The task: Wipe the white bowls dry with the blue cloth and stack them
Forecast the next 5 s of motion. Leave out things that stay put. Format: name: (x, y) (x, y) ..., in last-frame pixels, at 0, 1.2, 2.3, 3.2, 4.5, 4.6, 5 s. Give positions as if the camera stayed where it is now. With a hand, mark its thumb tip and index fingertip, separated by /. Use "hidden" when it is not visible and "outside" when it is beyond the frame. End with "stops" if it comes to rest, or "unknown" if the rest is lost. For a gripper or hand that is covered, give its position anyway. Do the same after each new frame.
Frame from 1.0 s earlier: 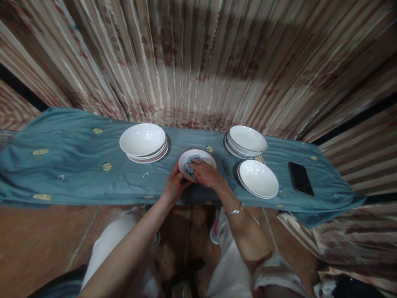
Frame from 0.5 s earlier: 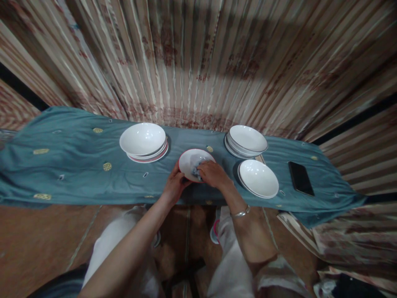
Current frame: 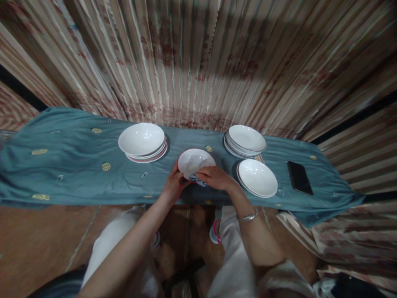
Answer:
small blue cloth: (198, 179) (184, 171) (203, 164) (198, 179) (219, 160) (219, 159) (214, 160)
left hand: (187, 174)/(185, 159) (182, 165)/(184, 162) (187, 170)/(184, 159) (188, 170)/(184, 159) (202, 182)/(205, 178) (203, 182)/(206, 181) (208, 180)/(208, 181)
right hand: (196, 176)/(196, 181) (185, 171)/(175, 165) (203, 168)/(203, 171) (194, 184)/(190, 180) (218, 161)/(216, 157) (218, 162)/(215, 158) (213, 162)/(210, 157)

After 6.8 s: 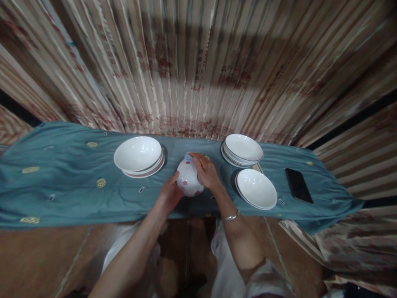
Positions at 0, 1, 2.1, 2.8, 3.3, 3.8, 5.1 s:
small blue cloth: (189, 158) (202, 169) (195, 185) (181, 177) (175, 171) (175, 164) (182, 162)
left hand: (182, 169)/(187, 165) (174, 176)/(181, 171) (173, 175)/(182, 167) unknown
right hand: (194, 158)/(186, 155) (201, 174)/(200, 165) (189, 207)/(187, 188) (179, 196)/(172, 190) (172, 187)/(170, 188) (171, 175)/(170, 176) (185, 158)/(181, 162)

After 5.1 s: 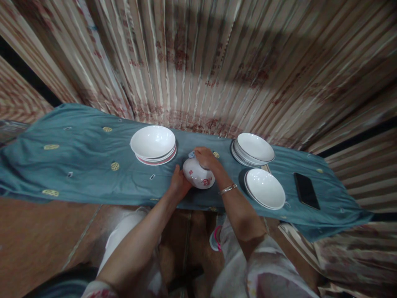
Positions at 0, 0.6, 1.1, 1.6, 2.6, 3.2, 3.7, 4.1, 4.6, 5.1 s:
small blue cloth: (192, 155) (207, 155) (212, 162) (214, 165) (209, 181) (201, 178) (193, 168) (190, 163) (188, 163) (190, 159)
right hand: (196, 151)/(191, 155) (211, 157)/(204, 155) (216, 163)/(210, 158) (216, 168)/(212, 161) (200, 193)/(207, 178) (196, 198)/(191, 182) (189, 185)/(183, 175) (186, 176)/(182, 173) (188, 164)/(185, 164) (193, 156)/(189, 157)

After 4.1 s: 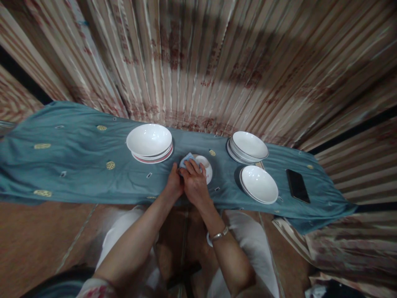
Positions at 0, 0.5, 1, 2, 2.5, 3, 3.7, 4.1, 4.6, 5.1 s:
small blue cloth: (187, 161) (185, 162) (187, 157) (205, 155) (211, 162) (212, 169) (204, 179) (197, 176) (189, 166) (184, 158)
right hand: (183, 174)/(179, 171) (185, 162)/(182, 162) (190, 154)/(186, 155) (208, 154)/(201, 154) (213, 164)/(208, 158) (213, 174)/(211, 165) (201, 193)/(199, 178) (196, 194)/(189, 180) (188, 182)/(180, 175) (181, 169)/(178, 170)

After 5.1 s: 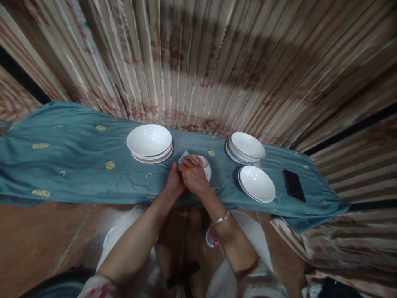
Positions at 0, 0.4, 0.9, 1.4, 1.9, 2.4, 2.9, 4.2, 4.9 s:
small blue cloth: (184, 158) (183, 162) (190, 154) (201, 156) (207, 161) (207, 168) (206, 169) (200, 162) (206, 162)
right hand: (181, 168)/(178, 170) (185, 160)/(181, 162) (194, 152)/(186, 153) (204, 153)/(197, 153) (211, 161)/(205, 156) (212, 168)/(207, 162) (211, 173)/(204, 167) (203, 166)/(195, 159) (210, 166)/(201, 163)

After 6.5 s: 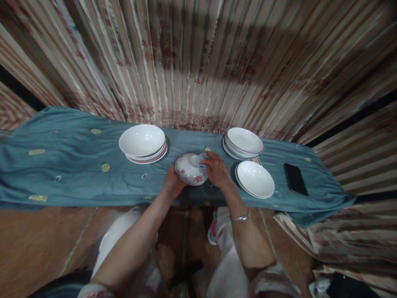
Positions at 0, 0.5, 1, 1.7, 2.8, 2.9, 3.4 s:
small blue cloth: (202, 160) (198, 160) (195, 158) (188, 164) (189, 156) (192, 157) (197, 159)
right hand: (207, 165)/(198, 163) (202, 167)/(191, 165) (200, 163)/(191, 158) (191, 172)/(183, 165) (194, 152)/(189, 154) (196, 153)/(191, 153) (203, 157)/(199, 154)

